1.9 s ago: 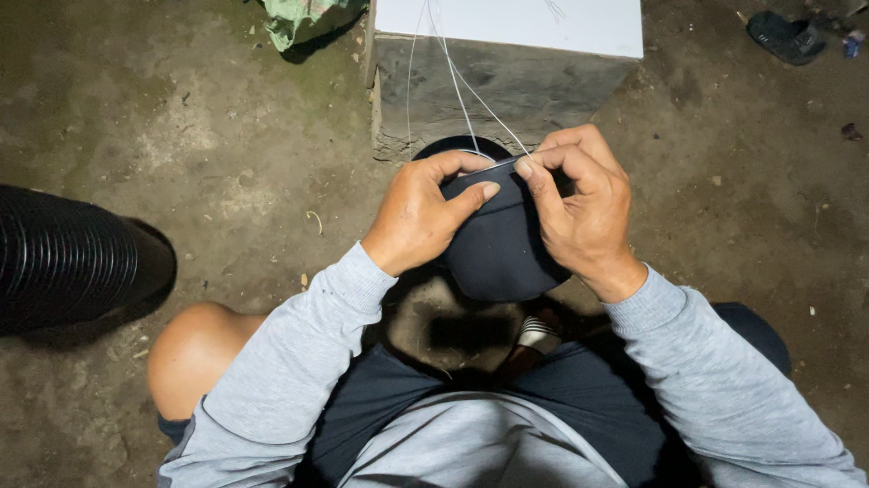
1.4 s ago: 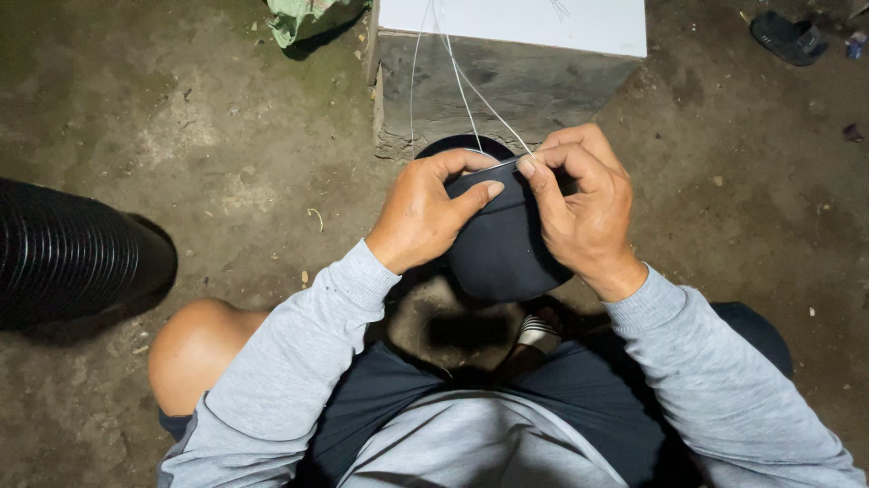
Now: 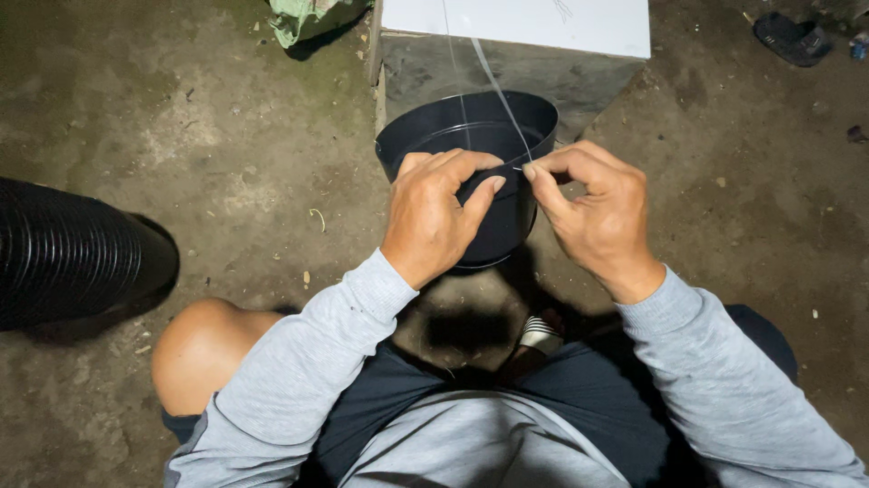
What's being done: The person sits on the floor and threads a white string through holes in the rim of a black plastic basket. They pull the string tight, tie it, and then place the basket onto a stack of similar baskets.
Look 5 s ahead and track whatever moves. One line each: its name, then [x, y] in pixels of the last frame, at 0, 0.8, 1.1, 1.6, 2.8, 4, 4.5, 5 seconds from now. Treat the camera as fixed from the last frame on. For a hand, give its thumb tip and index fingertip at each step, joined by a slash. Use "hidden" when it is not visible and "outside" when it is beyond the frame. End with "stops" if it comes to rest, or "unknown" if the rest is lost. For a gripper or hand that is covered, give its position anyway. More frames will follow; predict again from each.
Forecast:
black plastic basket: [470, 169] [485, 155] [483, 168] [491, 148] [468, 179] [469, 180] [460, 179] [453, 172]
white wire string: [497, 92] [502, 102] [505, 108] [447, 112] [458, 101] [461, 97] [421, 112] [384, 128]
left hand: [500, 184]/[495, 170] [499, 208]/[501, 196] [498, 211]/[500, 200] [494, 212]/[495, 208] [500, 185]/[500, 191] [503, 191]/[499, 190] [353, 44]/[342, 9] [322, 57]/[330, 31]
right hand: [530, 168]/[535, 166] [519, 204]/[539, 191] [514, 211]/[527, 199] [502, 219]/[521, 211] [519, 202]/[522, 197] [510, 221]/[507, 209] [503, 226]/[509, 214] [507, 229]/[513, 214]

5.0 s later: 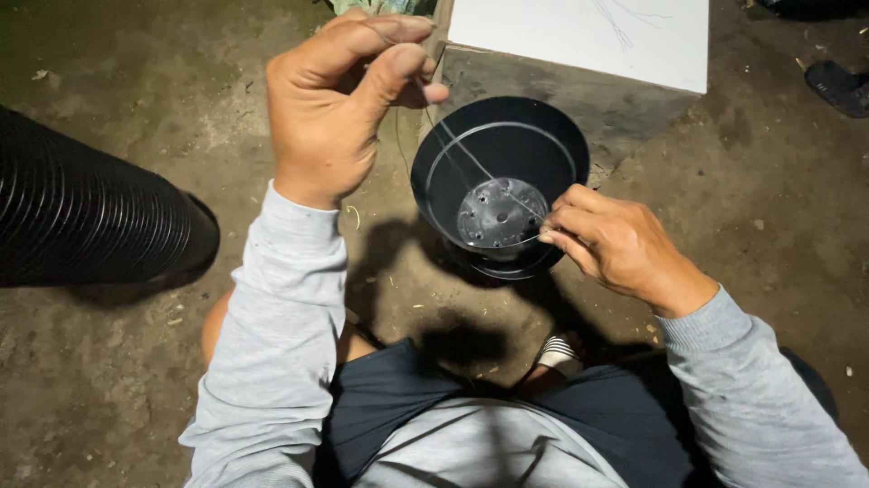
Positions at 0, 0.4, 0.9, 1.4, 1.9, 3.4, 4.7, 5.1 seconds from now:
black plastic basket: [500, 179] [491, 171] [381, 253] [341, 213] outside hidden hidden hidden
white wire string: [448, 129] [456, 114] [348, 201] hidden hidden hidden hidden hidden
short stack of black baskets: [505, 267] [505, 267] [505, 267] [505, 267] [505, 267] [505, 267] [429, 208] [430, 205]
left hand: [412, 56]/[422, 33] [426, 83]/[421, 38] [284, 60]/[315, 43] outside [254, 108]/[245, 99] [387, 160]/[357, 134] [373, 187]/[382, 207] [379, 182]/[390, 206]
right hand: [545, 239]/[553, 226] [541, 251]/[546, 234] [506, 298]/[485, 262] [443, 271]/[433, 259] [28, 61]/outside unknown

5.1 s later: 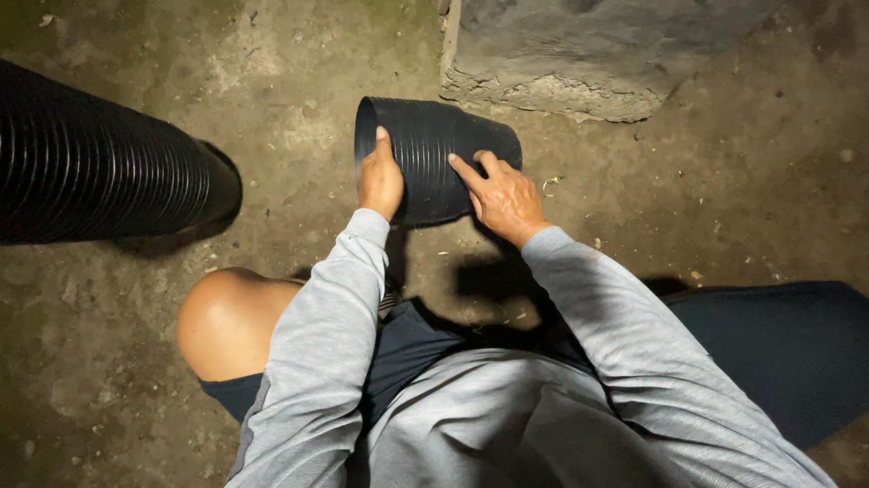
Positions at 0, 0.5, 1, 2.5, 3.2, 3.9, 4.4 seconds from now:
short stack of black baskets: [436, 160] [440, 156] [443, 153] [448, 152] [481, 153] [447, 122] [323, 74]
left hand: [380, 130]/[398, 155] [404, 131]/[420, 167] [415, 129]/[430, 166] [421, 130]/[458, 147] [483, 148]/[458, 122] [423, 184]/[433, 178] [339, 136]/[340, 126]
right hand: [470, 188]/[453, 160] [467, 158]/[476, 157] [474, 163]/[463, 152] [457, 153]/[464, 147] [535, 130]/[548, 102] [516, 124]/[520, 102] [619, 77]/[625, 39]

